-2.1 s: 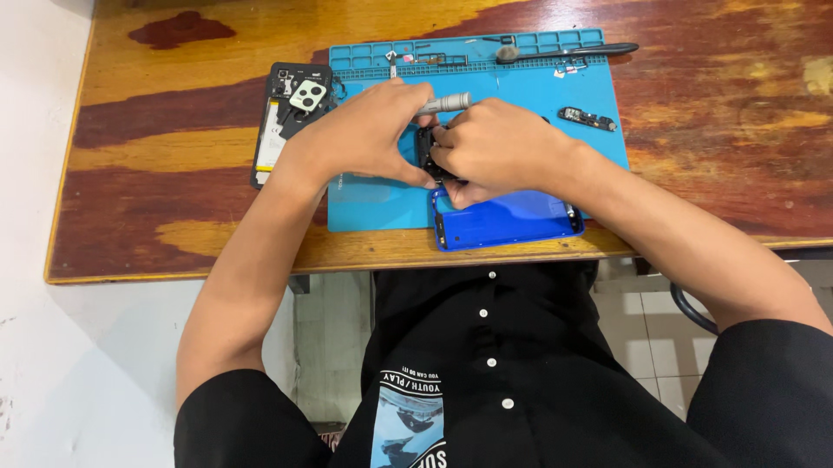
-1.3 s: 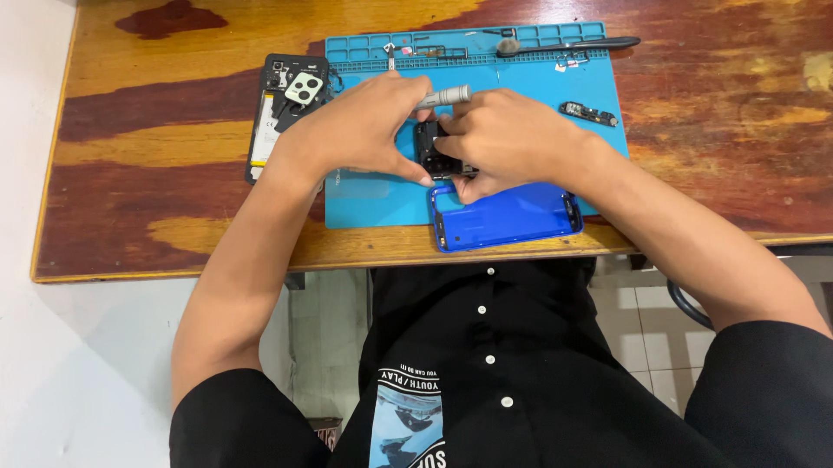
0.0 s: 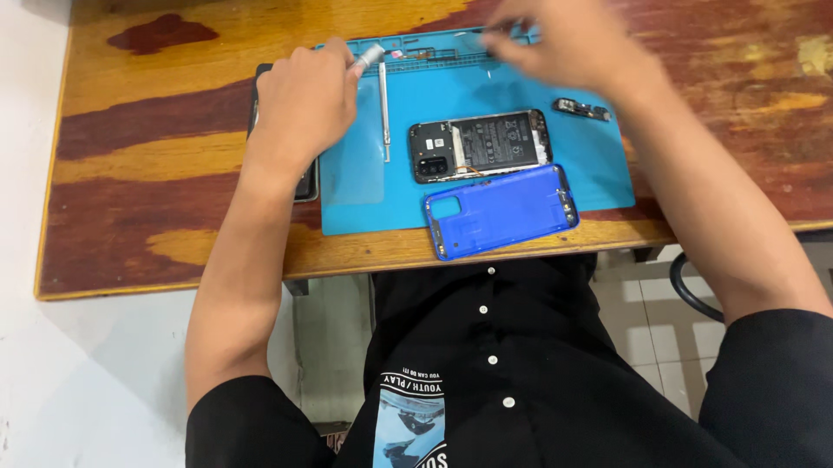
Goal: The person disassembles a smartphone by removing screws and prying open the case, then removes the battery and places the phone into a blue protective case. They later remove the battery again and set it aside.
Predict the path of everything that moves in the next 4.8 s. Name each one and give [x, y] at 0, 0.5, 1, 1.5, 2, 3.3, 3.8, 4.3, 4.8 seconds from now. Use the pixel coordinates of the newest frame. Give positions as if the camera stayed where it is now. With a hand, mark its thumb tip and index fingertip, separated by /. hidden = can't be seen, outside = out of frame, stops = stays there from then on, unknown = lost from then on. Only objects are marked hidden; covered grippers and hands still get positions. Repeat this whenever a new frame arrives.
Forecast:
black smartphone with exposed battery: [479, 146] [479, 146] [479, 146] [479, 146] [479, 146] [460, 154] [430, 154] [453, 154] [483, 149]
silver precision screwdriver: [363, 62] [362, 85] [364, 75] hidden hidden [357, 80] stops
thin metal pry tool: [384, 110] [384, 110] [394, 103] [469, 43] [510, 63] [452, 155] [459, 189] [457, 169] [540, 84]
left hand: [362, 67]/[347, 59] [373, 104]/[342, 83] [387, 72]/[364, 54] [436, 89]/[429, 81] [431, 146]/[419, 101] [418, 201]/[423, 131] [426, 199]/[429, 132] [428, 197]/[433, 125] [444, 175]/[437, 126]

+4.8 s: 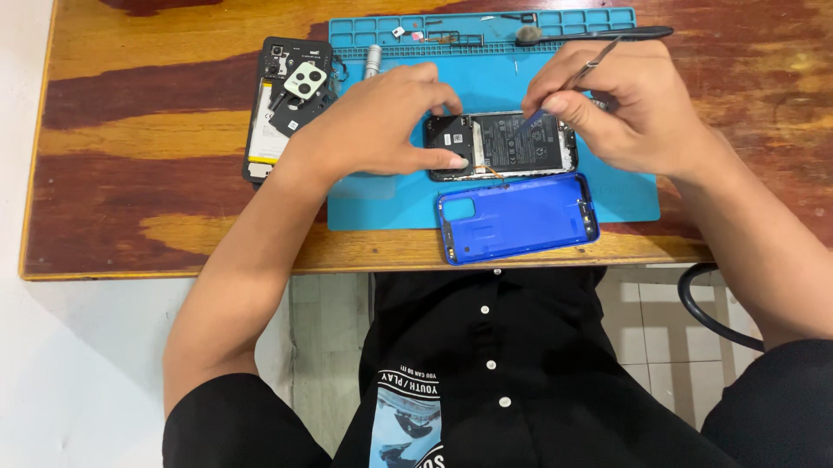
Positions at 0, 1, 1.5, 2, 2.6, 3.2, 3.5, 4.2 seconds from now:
blue phone back cover: [517, 218] [517, 218] [517, 218] [517, 218] [506, 202] [501, 192] [506, 187] [513, 210]
thin metal pry tool: [573, 82] [533, 94] [529, 99] [603, 66] [537, 181] [548, 187] [556, 176] [534, 122]
left hand: [456, 168]/[452, 115] [431, 193]/[446, 114] [435, 190]/[446, 113] [432, 192]/[444, 113] [410, 192]/[445, 117] [410, 226]/[444, 152] [423, 222]/[440, 172] [447, 249]/[448, 219]
right hand: [536, 99]/[539, 104] [523, 75]/[520, 77] [525, 76]/[520, 81] [600, 32]/[585, 48] [535, 238]/[526, 158] [528, 216]/[541, 181] [536, 205]/[551, 173] [526, 187]/[531, 112]

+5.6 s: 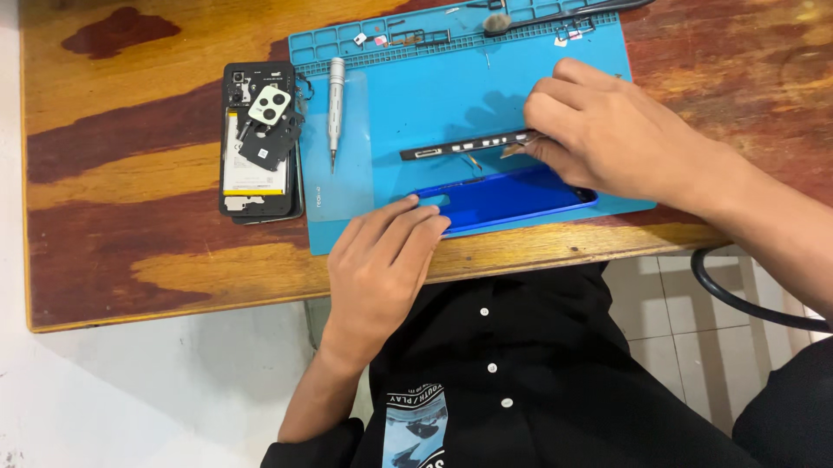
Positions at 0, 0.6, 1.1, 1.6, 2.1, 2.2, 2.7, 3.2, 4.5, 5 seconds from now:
black smartphone with exposed battery: [479, 143] [477, 146] [477, 146] [482, 130] [479, 115] [479, 118] [484, 130] [493, 128] [511, 81] [514, 90]
blue phone back cover: [501, 202] [501, 201] [502, 203] [506, 188] [495, 174] [495, 176] [492, 195] [492, 196] [489, 148] [494, 186]
thin metal pry tool: [515, 149] [522, 158] [516, 156] hidden hidden hidden [530, 166] [533, 180] [584, 17] [579, 27]
left hand: [436, 229]/[438, 218] [441, 234]/[442, 223] [442, 242]/[442, 229] [443, 213]/[426, 204] [430, 190]/[412, 176] [432, 196]/[415, 183] [437, 240]/[431, 229] [441, 235]/[436, 226] [415, 155]/[400, 140] [423, 196]/[425, 186]
right hand: [530, 151]/[544, 131] [542, 150]/[540, 136] [539, 151]/[541, 134] [526, 139]/[547, 111] [520, 128]/[539, 98] [521, 129]/[539, 99] [552, 144]/[549, 135] [551, 137]/[555, 145] [539, 86]/[561, 77] [536, 95]/[554, 85]

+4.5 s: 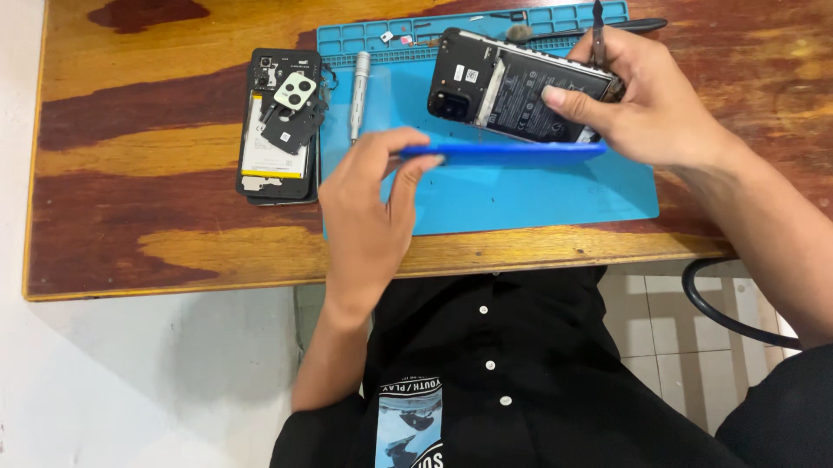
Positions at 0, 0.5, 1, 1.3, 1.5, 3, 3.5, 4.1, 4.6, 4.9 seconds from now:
black smartphone with exposed battery: [523, 91] [526, 100] [523, 114] [521, 98] [511, 66] [492, 113] [483, 133] [482, 149] [461, 163] [475, 158]
blue phone back cover: [501, 151] [503, 188] [495, 204] [496, 164] [484, 122] [497, 160] [481, 184] [463, 191] [454, 205] [481, 196]
thin metal pry tool: [597, 36] [592, 45] [585, 69] [582, 39] [571, 21] [556, 78] [569, 169] [547, 174] [507, 199] [522, 185]
left hand: [430, 152]/[417, 136] [434, 192]/[437, 182] [426, 231]/[429, 223] [417, 169]/[413, 150] [407, 117]/[399, 100] [406, 128]/[414, 131] [410, 198]/[410, 201] [424, 215]/[407, 189] [455, 224]/[385, 126] [469, 211]/[425, 128]
right hand: [550, 98]/[571, 91] [547, 107]/[564, 98] [544, 122]/[564, 110] [542, 95]/[558, 88] [529, 67]/[547, 65] [522, 127]/[539, 105] [554, 150]/[543, 126] [535, 151]/[528, 140] [502, 171]/[509, 162] [499, 161]/[521, 165]

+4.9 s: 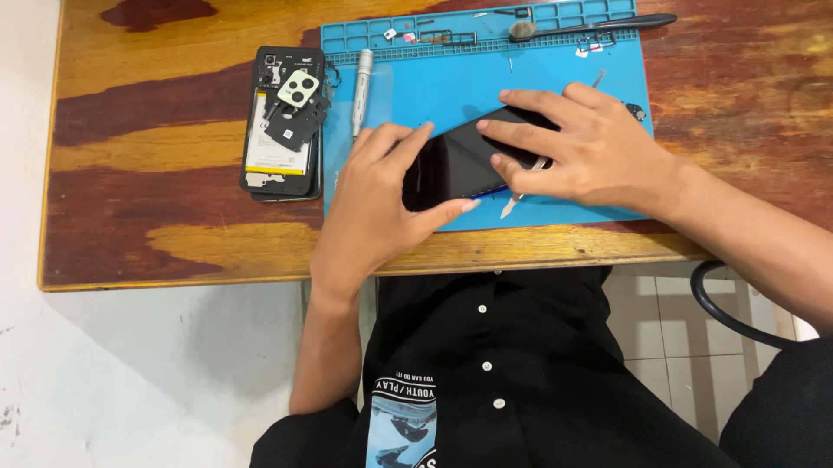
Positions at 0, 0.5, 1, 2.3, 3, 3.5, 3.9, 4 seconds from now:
black smartphone with exposed battery: [479, 156] [473, 155] [478, 145] [479, 139] [477, 137] [492, 132] stops
blue phone back cover: [484, 194] [456, 198] [461, 194] [474, 190] [469, 181] [464, 184] hidden hidden
thin metal pry tool: [526, 183] [528, 171] [533, 173] [569, 120] [565, 103] [554, 107] [565, 108] [565, 106]
left hand: [472, 210]/[429, 125] [470, 229]/[412, 102] [470, 235]/[396, 125] [467, 207]/[417, 131] [464, 212]/[420, 115] [488, 175]/[458, 84] [482, 172]/[467, 89] [488, 171]/[467, 89]
right hand: [503, 159]/[525, 163] [510, 153]/[510, 157] [508, 148]/[522, 163] [523, 174]/[495, 121] [516, 155]/[492, 112] [518, 170]/[494, 110] [541, 178]/[503, 69] [546, 174]/[513, 59]

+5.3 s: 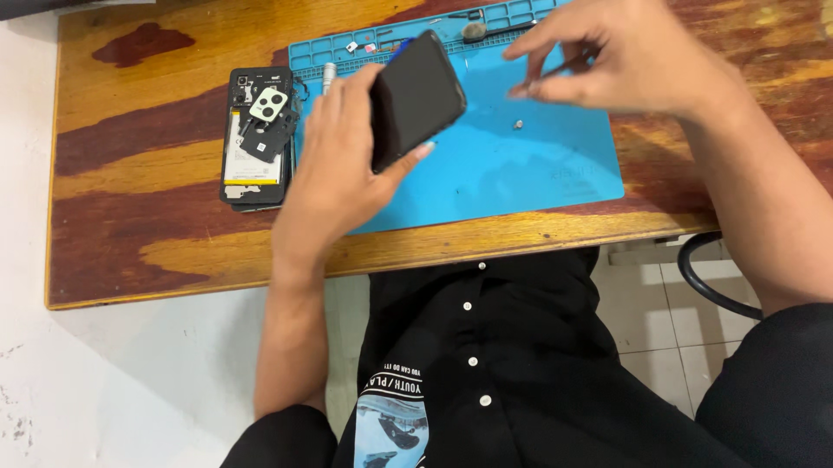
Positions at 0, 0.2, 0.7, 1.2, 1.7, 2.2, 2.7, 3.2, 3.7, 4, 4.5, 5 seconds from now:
black smartphone with exposed battery: [406, 107] [383, 97] [392, 63] [393, 65] [419, 82] [424, 95] [425, 113] [437, 125] [450, 149] [453, 148] [452, 147] [444, 151]
blue phone back cover: [401, 49] [381, 38] [392, 8] [388, 12] [415, 32] [422, 48] [433, 65] [448, 76] [455, 99] [357, 141] [356, 140] hidden
thin metal pry tool: [553, 73] [577, 51] [591, 84] [465, 132] [465, 174] [527, 177] [564, 38] [543, 71] [477, 143] [483, 144] [479, 146] [494, 149]
small black speaker module: hidden [565, 95] [557, 90] [439, 128] [437, 162] [488, 175] [528, 64] [512, 69] stops
left hand: [425, 150]/[379, 63] [405, 142]/[356, 47] [405, 110]/[370, 20] [414, 114]/[372, 24] [432, 127]/[396, 38] [432, 139]/[405, 53] [432, 152]/[414, 67] [441, 165]/[432, 80] [447, 184]/[449, 99] [462, 196]/[454, 103] [460, 197]/[451, 92] [414, 202]/[417, 121]
right hand: [528, 95]/[514, 56] [562, 79]/[564, 49] [576, 98]/[588, 85] [477, 137]/[470, 123] [469, 182]/[470, 169] [517, 187]/[514, 173] [539, 57]/[552, 59] [496, 120]/[492, 58] [462, 190]/[470, 103] [465, 194]/[472, 104] [476, 183]/[475, 110] [494, 186]/[490, 111]

